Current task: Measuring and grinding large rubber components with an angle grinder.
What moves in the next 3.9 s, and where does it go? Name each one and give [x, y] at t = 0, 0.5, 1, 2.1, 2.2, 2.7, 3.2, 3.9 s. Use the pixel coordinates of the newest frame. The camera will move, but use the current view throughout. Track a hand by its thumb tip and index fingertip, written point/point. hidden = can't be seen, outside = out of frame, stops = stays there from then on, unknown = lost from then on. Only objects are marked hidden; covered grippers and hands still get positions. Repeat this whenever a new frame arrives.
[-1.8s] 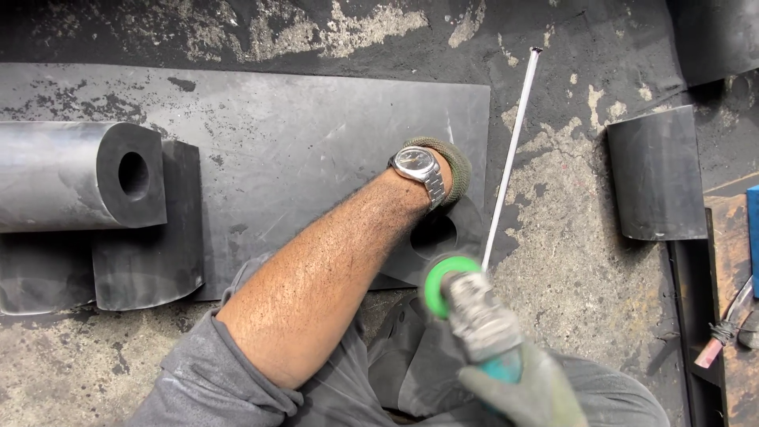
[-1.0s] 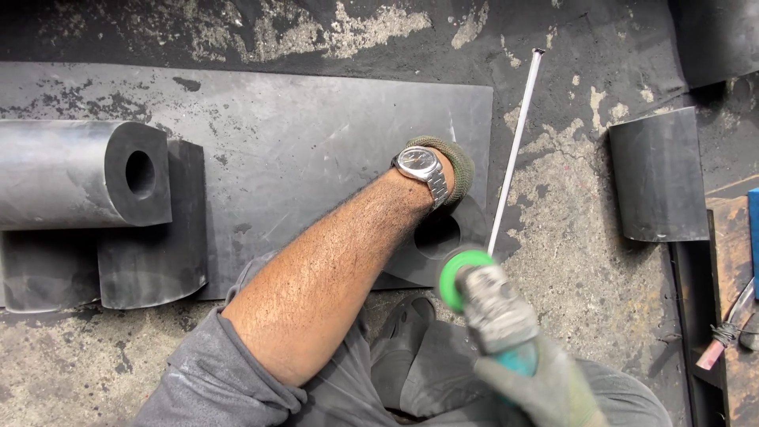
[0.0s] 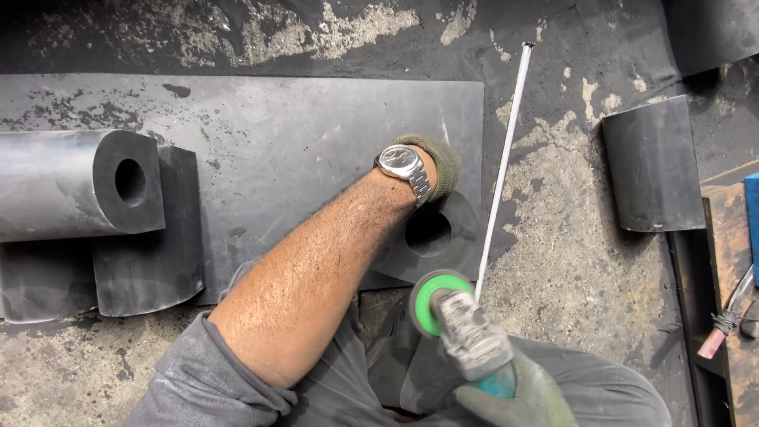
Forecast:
teal angle grinder with green disc: [473, 338] [502, 313] [504, 362] [496, 323] [480, 334] [457, 345] [455, 353] [502, 336]
black D-shaped rubber block with hole: [432, 237] [428, 237] [430, 249] stops
left hand: [435, 172]/[438, 168] [415, 184]/[416, 178] [445, 205]/[446, 200] [449, 185]/[454, 181] [451, 185]/[456, 179] [451, 183]/[454, 180] [447, 182]/[456, 176] [449, 185]/[448, 183]
right hand: [463, 391]/[475, 341] [482, 360]/[499, 339] [486, 411]/[509, 368] [474, 368]/[493, 347] [459, 383]/[479, 338] [438, 396]/[463, 346] [447, 406]/[462, 347] [480, 381]/[499, 356]

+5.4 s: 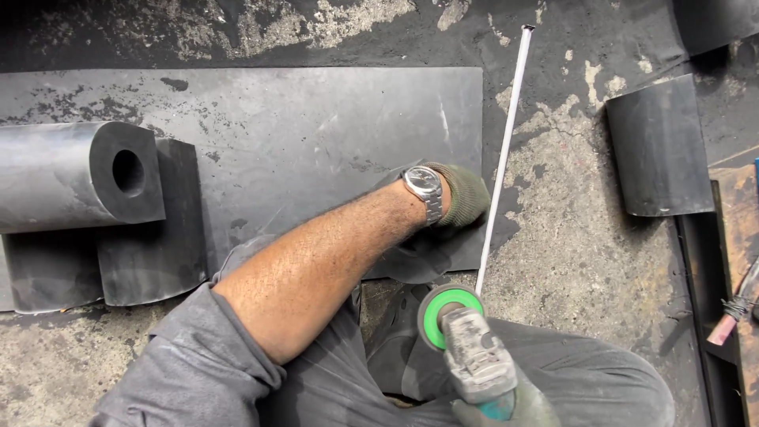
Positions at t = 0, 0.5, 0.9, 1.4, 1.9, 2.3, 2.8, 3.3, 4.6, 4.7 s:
teal angle grinder with green disc: [476, 355] [488, 332] [464, 352] [468, 342] [484, 332] [460, 345] [467, 330] [489, 310] [492, 329] [506, 315]
left hand: [471, 205]/[469, 206] [437, 182]/[440, 177] [427, 182]/[433, 169] [430, 176]/[441, 163] [432, 178]/[438, 171] [431, 179]/[436, 171] [434, 179]/[444, 168] stops
right hand: [458, 399]/[475, 346] [467, 377]/[490, 339] [453, 400]/[472, 339] [457, 393]/[473, 339] [468, 380]/[480, 346] [454, 396]/[467, 332] [452, 382]/[461, 339] [468, 356]/[486, 337] [472, 375]/[486, 343] [494, 382]/[483, 356]

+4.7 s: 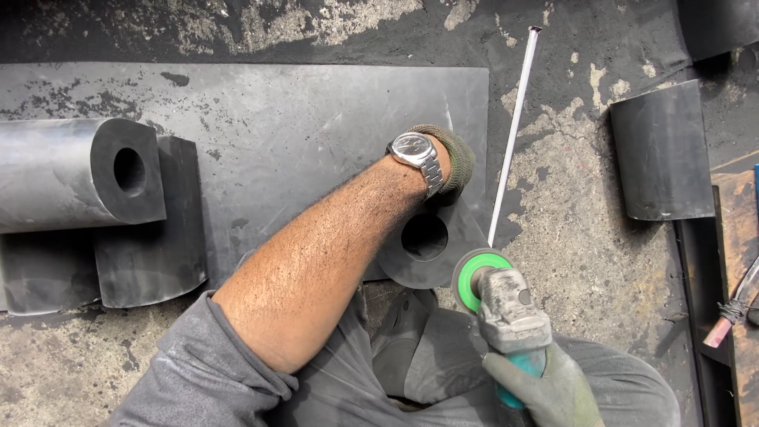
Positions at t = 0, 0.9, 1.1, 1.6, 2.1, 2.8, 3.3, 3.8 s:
teal angle grinder with green disc: [512, 316] [469, 340] [509, 324] [495, 332] [491, 328] [458, 311] [595, 332] [623, 371]
black D-shaped rubber block with hole: [428, 238] [430, 237] [429, 238] [433, 241] [433, 238] [436, 229] [423, 230] [434, 269]
left hand: [442, 171]/[450, 163] [441, 174]/[449, 165] [446, 173]/[451, 165] [447, 171]/[454, 162] [451, 170]/[456, 159] [454, 169]/[460, 159] [434, 171]/[439, 164] [541, 387]/[526, 318]
right hand: [499, 383]/[489, 356] [456, 391]/[481, 337] [488, 371]/[505, 336] [473, 379]/[500, 334] [470, 380]/[491, 337] [439, 360]/[471, 327] [573, 370]/[567, 337] [624, 395]/[588, 358]

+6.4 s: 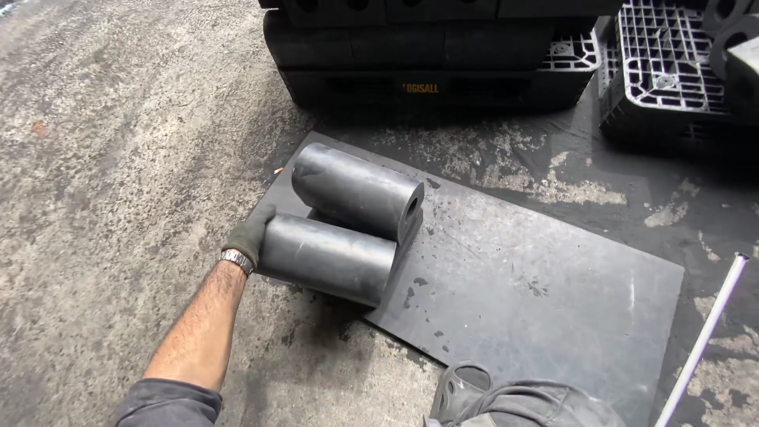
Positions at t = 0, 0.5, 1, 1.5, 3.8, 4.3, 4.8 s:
teal angle grinder with green disc: hidden hidden outside outside hidden hidden [737, 310]
black D-shaped rubber block with hole: [326, 260] [334, 254] [516, 298] stops
left hand: [274, 205]/[271, 223] [289, 193]/[289, 205] [333, 167]/[330, 172] outside unknown

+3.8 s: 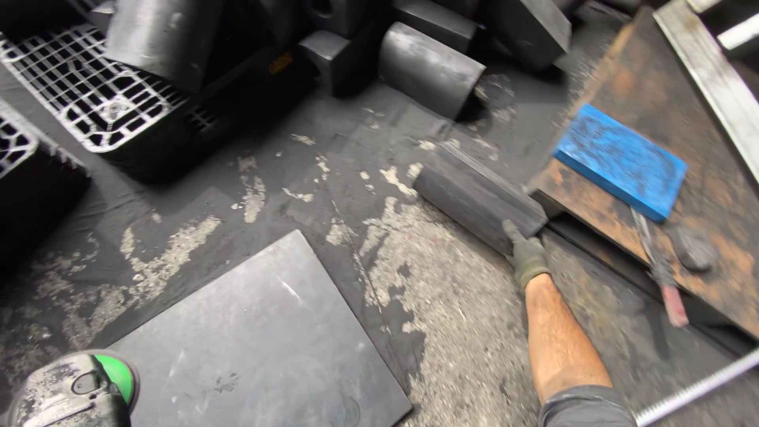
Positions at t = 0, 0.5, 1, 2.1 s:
black D-shaped rubber block with hole: [479, 199] [471, 246] [530, 366] [436, 409]
right hand: [507, 223]/[517, 233] [482, 286]/[487, 284] [564, 401]/[581, 377] [456, 358]/[496, 338]

